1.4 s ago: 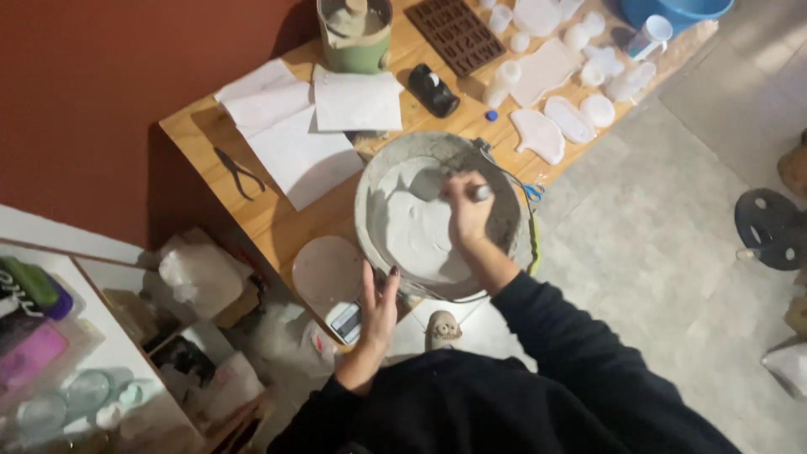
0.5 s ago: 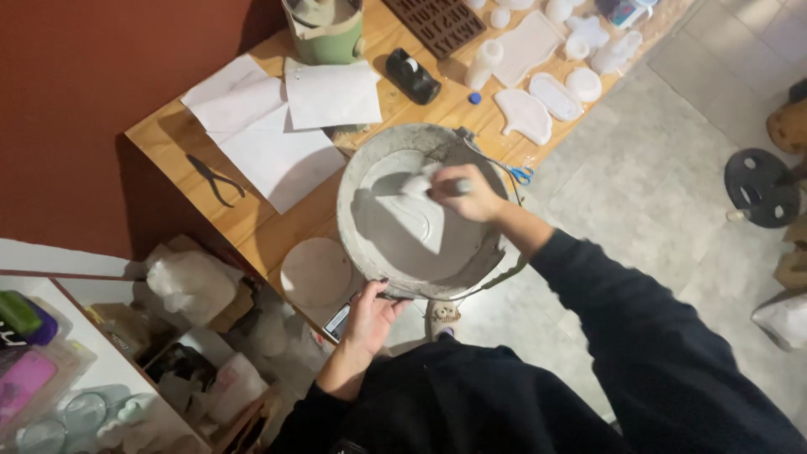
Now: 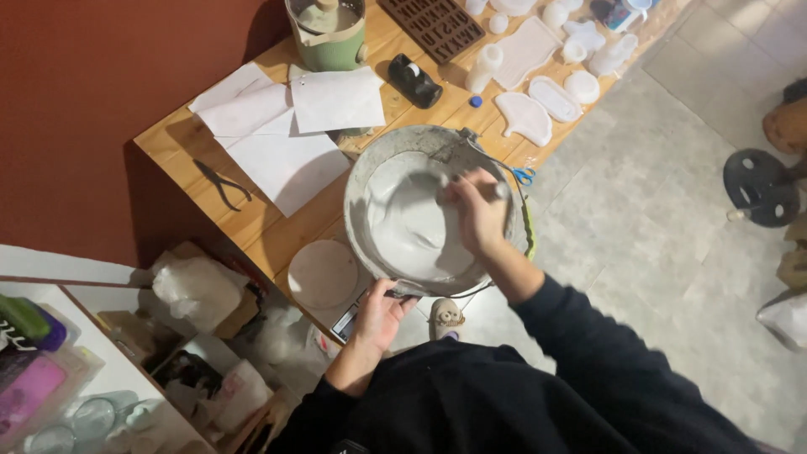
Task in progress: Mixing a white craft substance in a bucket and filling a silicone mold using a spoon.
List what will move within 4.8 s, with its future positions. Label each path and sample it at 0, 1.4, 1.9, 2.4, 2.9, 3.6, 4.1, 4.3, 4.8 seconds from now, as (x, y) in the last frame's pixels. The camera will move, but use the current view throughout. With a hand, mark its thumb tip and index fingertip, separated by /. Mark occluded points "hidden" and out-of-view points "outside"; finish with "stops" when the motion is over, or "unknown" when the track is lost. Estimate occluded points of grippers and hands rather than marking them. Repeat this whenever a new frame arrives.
trowel with wooden handle: (464, 193) (413, 210) (458, 224) (436, 239) (433, 207) (410, 244) (467, 200) (474, 194) (428, 257)
right hand: (461, 181)/(466, 191) (404, 227)/(413, 223) (458, 202)/(466, 216) (428, 248)/(438, 248) (426, 216)/(440, 215) (424, 275)/(425, 268) (466, 181)/(473, 191) (487, 157)/(482, 164) (423, 276)/(433, 276)

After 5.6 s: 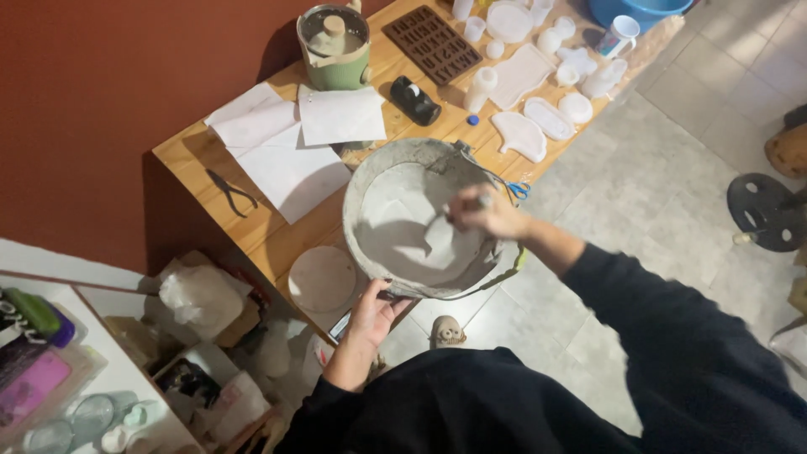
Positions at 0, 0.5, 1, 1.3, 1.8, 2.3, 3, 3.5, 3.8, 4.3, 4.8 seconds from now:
trowel with wooden handle: (458, 216) (462, 244) (422, 203) (471, 238) (456, 232) (414, 200) (422, 195) (469, 210) (428, 212) (431, 187) (446, 204)
right hand: (460, 223)/(459, 223) (465, 257)/(469, 255) (417, 212)/(424, 213) (477, 218)/(483, 227) (449, 235)/(453, 234) (412, 210)/(418, 209) (413, 208)/(419, 205) (466, 191)/(472, 199) (419, 216)/(428, 214) (424, 204)/(428, 202) (445, 218)/(443, 217)

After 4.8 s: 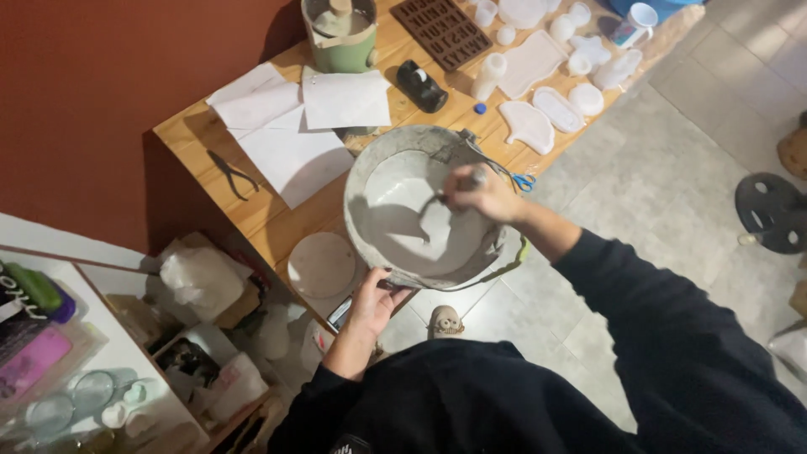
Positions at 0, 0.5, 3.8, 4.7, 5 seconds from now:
trowel with wooden handle: (451, 194) (373, 164) (389, 140) stops
white square board: hidden hidden (308, 417) (627, 302) (651, 245)
left hand: (386, 271)/(395, 261) (383, 273)/(395, 264) outside (536, 337)/(538, 331) (541, 295)/(534, 285)
right hand: (453, 207)/(450, 206) (365, 161)/(367, 128) (357, 424)/(353, 417) (677, 342)/(671, 340) (724, 297)/(708, 300)

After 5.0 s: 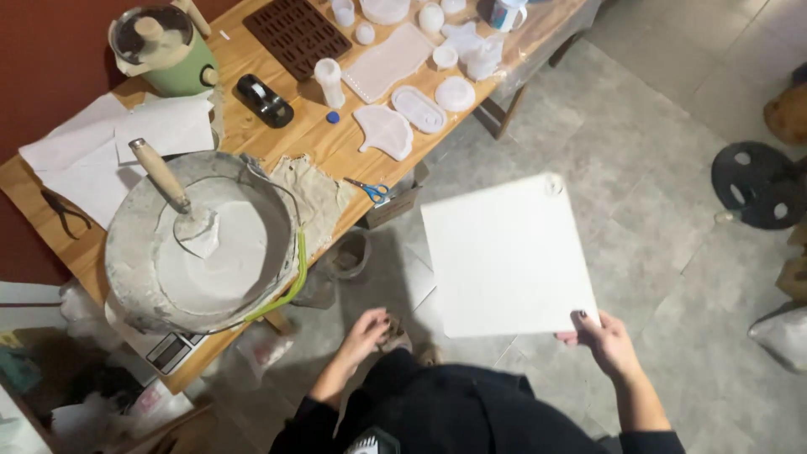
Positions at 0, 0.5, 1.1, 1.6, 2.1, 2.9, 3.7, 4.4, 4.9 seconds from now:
white square board: (508, 259) (433, 212) (400, 262) (383, 267) (385, 257) (412, 221) (367, 179) (385, 164) (512, 89)
small blue scissors: (368, 189) (365, 182) (361, 173) (361, 172) (247, 127) stops
ginkgo-leaf silicone mold: (383, 131) (383, 131) (383, 131) (383, 131) (383, 131) (405, 104) (362, 163) (374, 165) (374, 165)
left hand: (386, 323)/(387, 311) (394, 275)/(397, 268) (397, 338)/(383, 341) (389, 342)/(381, 343) (382, 335)/(373, 331) (384, 286)/(384, 285) (346, 241)/(348, 237) (413, 238)/(407, 231) (643, 94)/(637, 89)
right hand: (577, 315)/(567, 318) (526, 219)/(510, 224) (358, 176)/(364, 169) (346, 172)/(355, 160) (310, 135)/(316, 131) (424, 95)/(425, 100) (402, 170)/(404, 170) (552, 224)/(549, 225) (692, 153)/(683, 155)

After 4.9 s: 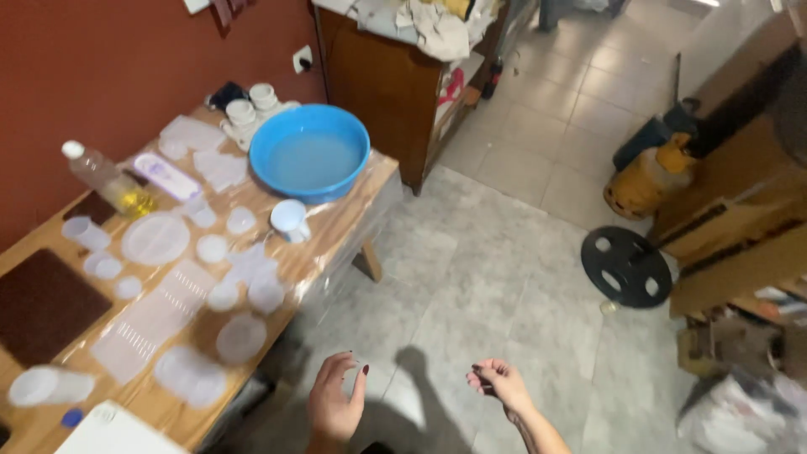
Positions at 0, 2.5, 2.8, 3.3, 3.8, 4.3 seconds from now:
white spoon with blue handle: hidden outside outside (468, 148) (460, 369) outside
left hand: (358, 371)/(350, 365) outside outside (477, 145)/(465, 148) (472, 399)/(454, 418) outside

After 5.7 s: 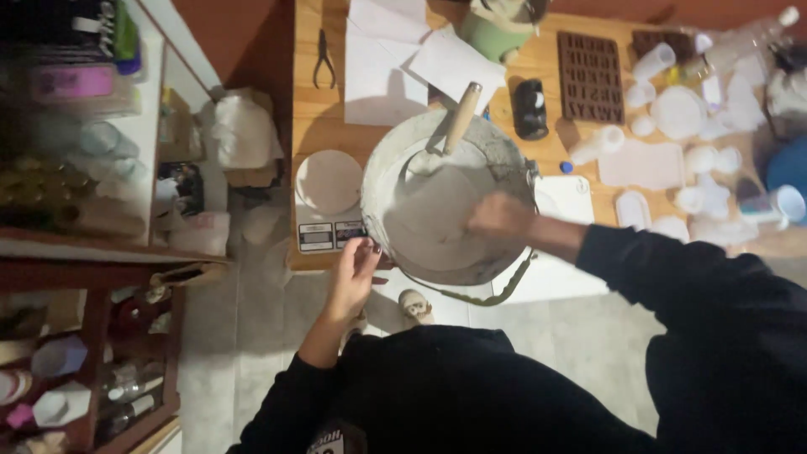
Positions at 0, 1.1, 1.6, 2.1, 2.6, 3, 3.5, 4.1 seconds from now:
grey bucket with green handle: (445, 198) (459, 196) (458, 195) (460, 200) (452, 182) stops
ginkgo-leaf silicone mold: (573, 256) (573, 256) (573, 256) (573, 256) (573, 256) (573, 256) (545, 249) (478, 235)
white spoon with blue handle: hidden (478, 234) (478, 231) (477, 231) (507, 180) (527, 180) (539, 172) (498, 158)
left hand: (376, 252)/(374, 245) (400, 246)/(401, 251) (399, 246)/(402, 250) (400, 250)/(401, 253) (453, 295)/(459, 297) (557, 230)/(546, 214) (566, 227)/(563, 219) (463, 292)/(458, 231)
right hand: (479, 226)/(478, 225) (483, 231)/(489, 229) (489, 229)/(486, 226) (482, 231)/(488, 230) (524, 185)/(518, 183) (550, 186)/(546, 180) (563, 182)/(555, 172) (514, 160)/(506, 154)

